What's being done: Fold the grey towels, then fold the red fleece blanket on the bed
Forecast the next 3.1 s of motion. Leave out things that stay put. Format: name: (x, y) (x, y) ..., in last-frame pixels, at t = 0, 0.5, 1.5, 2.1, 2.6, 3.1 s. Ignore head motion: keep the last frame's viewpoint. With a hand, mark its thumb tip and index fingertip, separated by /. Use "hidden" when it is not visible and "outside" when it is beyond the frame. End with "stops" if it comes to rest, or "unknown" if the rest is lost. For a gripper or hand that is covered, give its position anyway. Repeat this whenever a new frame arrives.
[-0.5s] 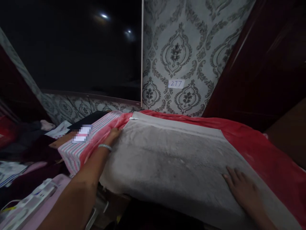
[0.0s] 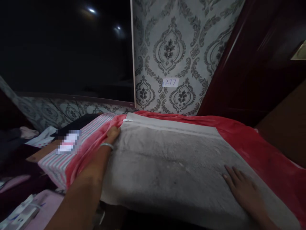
grey towel: (172, 166) (172, 166) (165, 156) (166, 163) (175, 169) (178, 169)

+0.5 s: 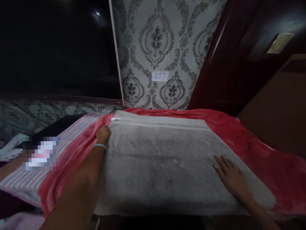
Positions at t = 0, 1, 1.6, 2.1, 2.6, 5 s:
grey towel: (165, 163) (158, 155) (159, 162) (169, 167) (172, 167) (173, 168)
right hand: (215, 166)/(215, 157) (226, 151)/(228, 146) (247, 169)/(247, 165) (244, 164)/(243, 163) (247, 164)/(247, 161) unknown

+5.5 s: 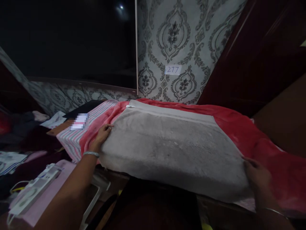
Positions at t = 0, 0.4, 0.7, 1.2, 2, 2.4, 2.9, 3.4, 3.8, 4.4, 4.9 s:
left hand: (112, 128)/(113, 127) (113, 129)/(114, 127) (116, 130)/(118, 131) (116, 129)/(116, 128) (113, 121)/(114, 119) (115, 117)/(116, 115) (114, 124)/(115, 122) (112, 125)/(112, 125) (111, 124)/(112, 123) (111, 124)/(111, 126) (123, 129)/(127, 125)

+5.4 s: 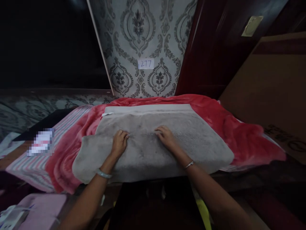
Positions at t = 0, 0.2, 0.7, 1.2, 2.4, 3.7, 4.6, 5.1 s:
grey towel: (148, 139) (148, 139) (148, 139) (149, 138) (141, 137) (141, 135) (141, 137) (157, 141)
left hand: (128, 136)/(130, 137) (127, 135)/(129, 136) (127, 134)/(128, 135) (126, 135)/(127, 137) (163, 135)/(162, 137) (161, 133)/(161, 136) (162, 134)/(161, 137) (159, 140)/(160, 139)
right hand: (157, 133)/(154, 132) (170, 137)/(169, 133) (167, 140)/(167, 137) (171, 134)/(170, 137) (211, 133)/(214, 130) (214, 131)/(212, 130) (207, 132)/(205, 128) (195, 136)/(193, 137)

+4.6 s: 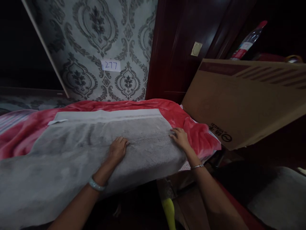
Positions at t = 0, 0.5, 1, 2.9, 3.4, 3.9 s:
grey towel: (103, 148) (123, 150) (125, 154) (112, 177) (110, 126) (110, 136)
left hand: (127, 142)/(127, 145) (124, 149)/(125, 147) (55, 166)/(59, 157) unknown
right hand: (170, 135)/(168, 132) (160, 140)/(159, 141) (159, 143)/(160, 142) unknown

